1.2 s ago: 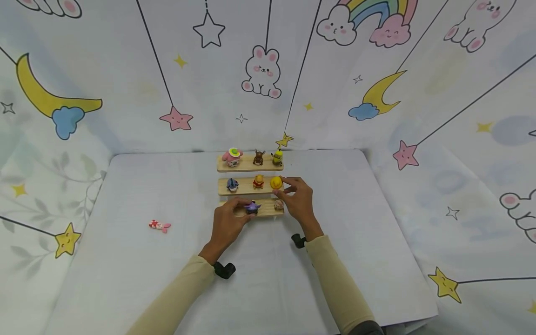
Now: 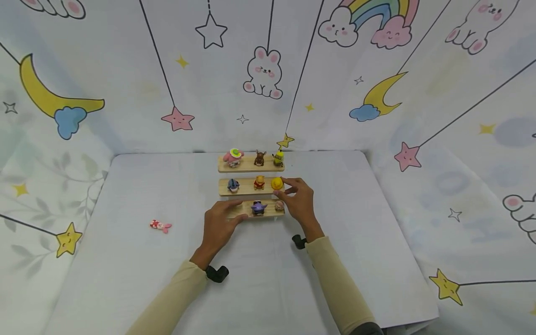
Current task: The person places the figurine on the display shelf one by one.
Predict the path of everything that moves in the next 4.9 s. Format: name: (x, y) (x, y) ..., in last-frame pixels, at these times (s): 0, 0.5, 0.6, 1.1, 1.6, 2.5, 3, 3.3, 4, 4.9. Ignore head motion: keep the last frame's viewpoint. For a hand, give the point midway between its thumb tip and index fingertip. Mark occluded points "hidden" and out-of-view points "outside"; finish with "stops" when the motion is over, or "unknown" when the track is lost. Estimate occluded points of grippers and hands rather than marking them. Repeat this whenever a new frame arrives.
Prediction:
pink and red bunny figurine: (160, 226) (160, 226) (160, 226) (160, 226) (160, 226) (161, 225) (176, 215) (190, 211) (213, 210) (228, 209)
left hand: (246, 209) (219, 210) (213, 210) (183, 211) (165, 216) (163, 224) (182, 212) (194, 209) (217, 208) (231, 207)

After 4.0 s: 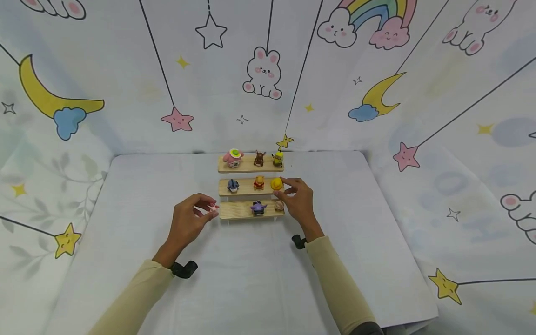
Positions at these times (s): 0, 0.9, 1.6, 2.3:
pink and red bunny figurine: (213, 209) (228, 208) stops
left hand: (217, 208) (231, 207) stops

